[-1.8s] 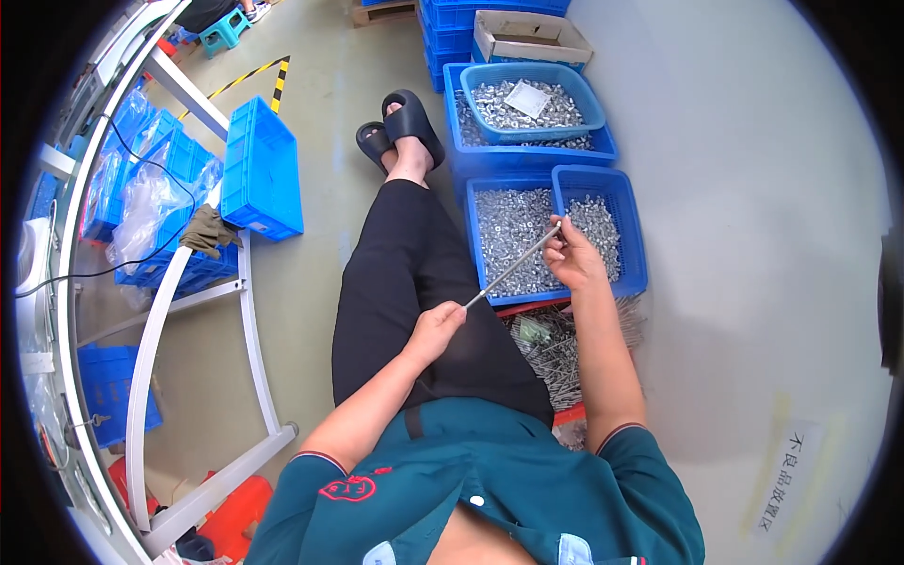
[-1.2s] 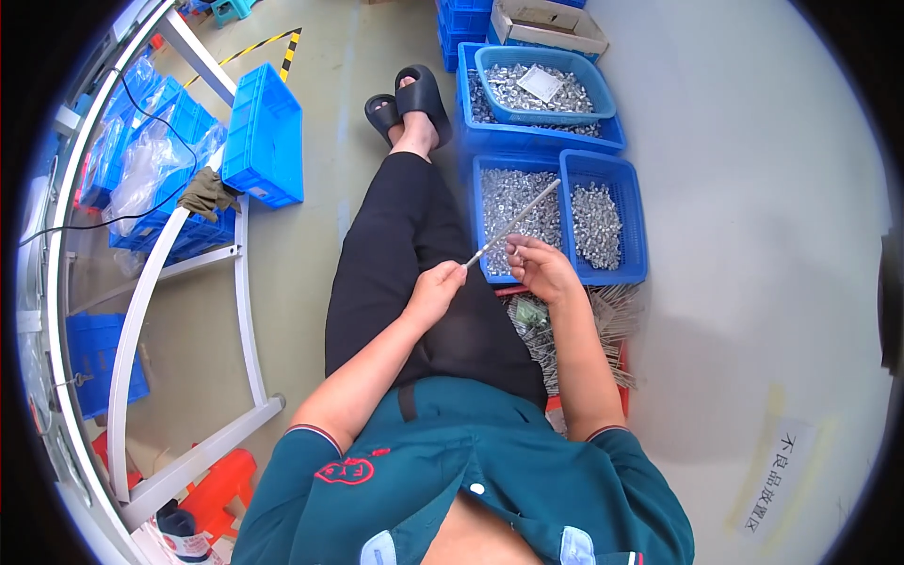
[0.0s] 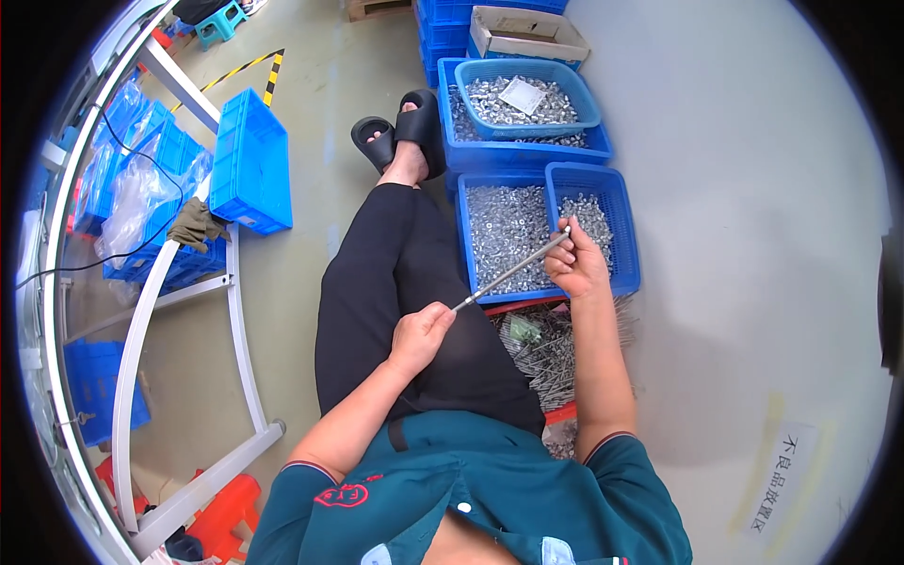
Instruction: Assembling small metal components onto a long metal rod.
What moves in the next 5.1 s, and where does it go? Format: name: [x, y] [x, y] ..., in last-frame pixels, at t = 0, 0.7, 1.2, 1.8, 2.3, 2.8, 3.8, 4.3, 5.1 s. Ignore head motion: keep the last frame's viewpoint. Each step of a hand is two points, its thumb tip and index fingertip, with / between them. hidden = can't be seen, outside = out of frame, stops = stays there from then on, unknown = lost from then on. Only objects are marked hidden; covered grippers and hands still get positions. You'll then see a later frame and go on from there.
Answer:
long metal rod: [510, 273] [502, 258] [503, 270] [502, 272] [500, 270] [502, 274] [505, 271] [498, 257] [508, 270]
right hand: [575, 218]/[566, 225] [531, 257]/[521, 252] [580, 219]/[565, 221] [562, 214]/[551, 228] [565, 213]/[548, 231] [554, 219]/[553, 236] [562, 223]/[557, 208] [534, 257]/[527, 240] [570, 221]/[560, 214]

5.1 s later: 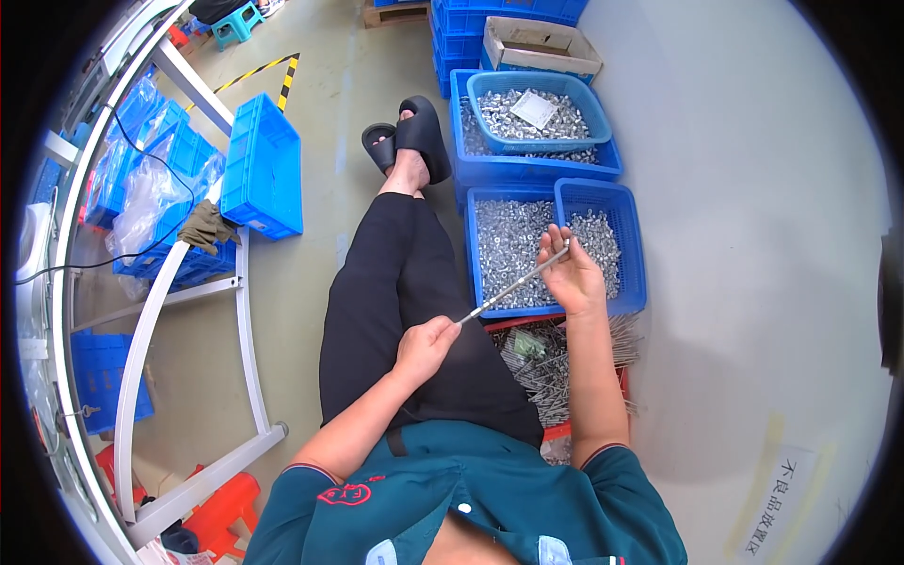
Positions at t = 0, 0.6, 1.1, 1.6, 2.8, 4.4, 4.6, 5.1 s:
long metal rod: [513, 287] [511, 284] [505, 282] [493, 277] [489, 269] stops
handful of small metal nuts: hidden hidden hidden hidden hidden [524, 259] [530, 253] [542, 246]
left hand: [456, 327]/[452, 335] [456, 325]/[452, 334] [453, 323]/[448, 332] [441, 320]/[436, 335] stops
right hand: [576, 239]/[567, 232] [575, 240]/[566, 231] [534, 262]/[517, 256] [600, 364]/[586, 362] [505, 298]/[509, 267] [531, 239]/[519, 240] [536, 230]/[523, 233] [546, 221]/[528, 221]

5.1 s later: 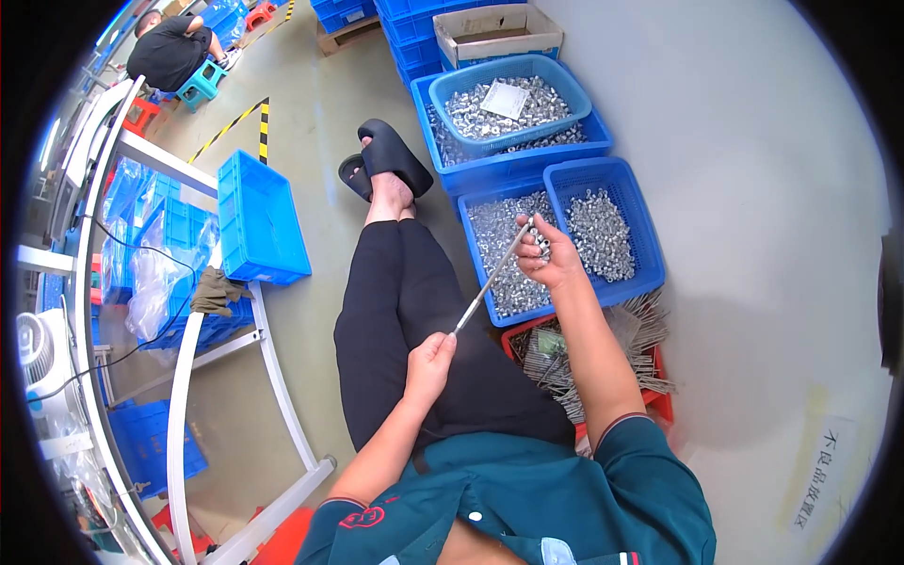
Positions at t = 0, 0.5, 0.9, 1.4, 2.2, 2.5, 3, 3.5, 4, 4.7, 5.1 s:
handful of small metal nuts: [541, 243] [548, 245] [533, 264] [544, 258] [552, 251] [546, 249] [531, 280] [546, 252] stops
right hand: [540, 216]/[521, 220] [535, 221]/[523, 229] [525, 240]/[516, 251] [536, 228]/[525, 230] [542, 216]/[529, 223] [537, 210]/[527, 217] [504, 257]/[493, 256] [537, 222]/[529, 225] [530, 222]/[527, 229] [540, 225]/[533, 231] [538, 223]/[523, 221]

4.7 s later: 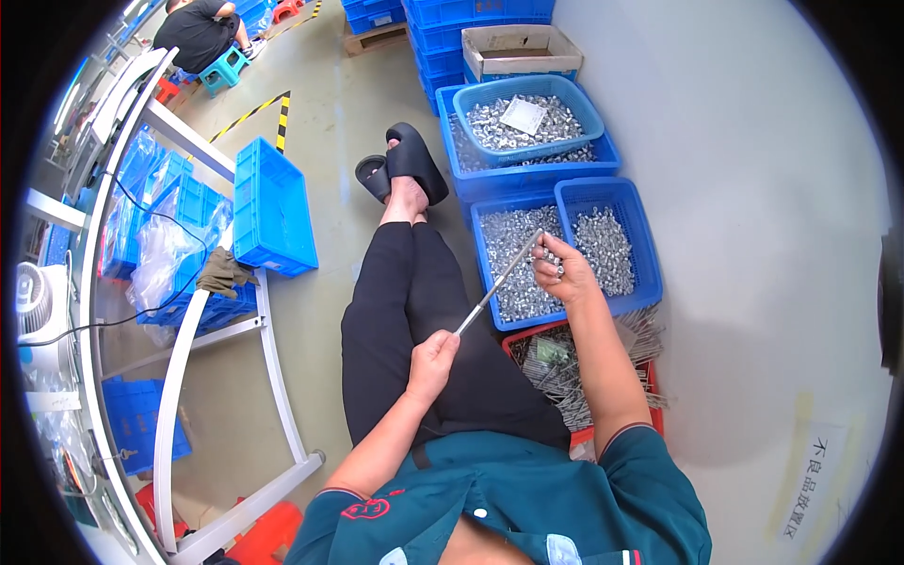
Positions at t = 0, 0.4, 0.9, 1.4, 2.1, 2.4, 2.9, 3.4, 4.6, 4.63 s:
right hand: [549, 235]/[541, 241] [546, 233]/[533, 231] [552, 223]/[540, 223] [536, 237]/[520, 239] [542, 252]/[528, 251] [554, 232]/[543, 245] [558, 215]/[543, 231] [547, 220]/[538, 234] [549, 229]/[537, 231] [550, 228]/[537, 231]

